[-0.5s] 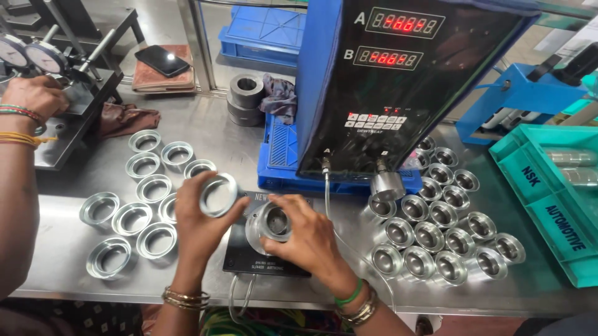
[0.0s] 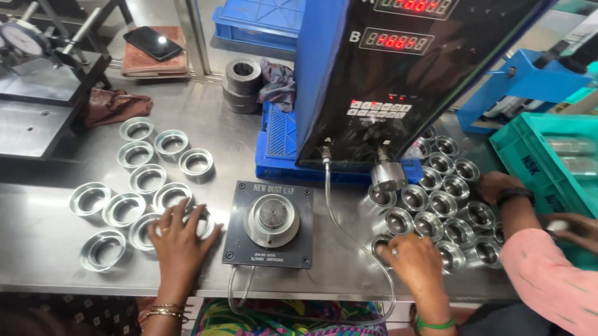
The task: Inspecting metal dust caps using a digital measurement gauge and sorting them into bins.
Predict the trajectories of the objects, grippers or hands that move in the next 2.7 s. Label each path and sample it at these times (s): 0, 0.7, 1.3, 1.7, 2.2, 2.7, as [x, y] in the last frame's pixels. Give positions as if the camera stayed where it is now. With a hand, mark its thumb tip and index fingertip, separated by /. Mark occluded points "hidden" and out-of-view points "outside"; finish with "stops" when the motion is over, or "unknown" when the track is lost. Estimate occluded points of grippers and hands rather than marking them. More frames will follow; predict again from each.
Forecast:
shiny metal dust cap: [198, 224] [271, 216] [270, 216] [279, 217] [269, 217] [396, 228]
shiny metal dust cap: [385, 250] [387, 207] [388, 186] [369, 230] hidden hidden
shiny metal dust cap: hidden [182, 217] [182, 217] [182, 217] [195, 214] [209, 236]
left hand: [221, 230]/[201, 206] [268, 206]/[264, 190] [271, 204]/[269, 192] [296, 237]/[282, 193] [225, 222]/[197, 194] [227, 251]/[214, 214]
right hand: [375, 248]/[385, 243] [373, 212]/[397, 199] [408, 180]/[384, 179] [362, 229]/[370, 207] [257, 240]/[274, 188] [376, 249]/[392, 232]

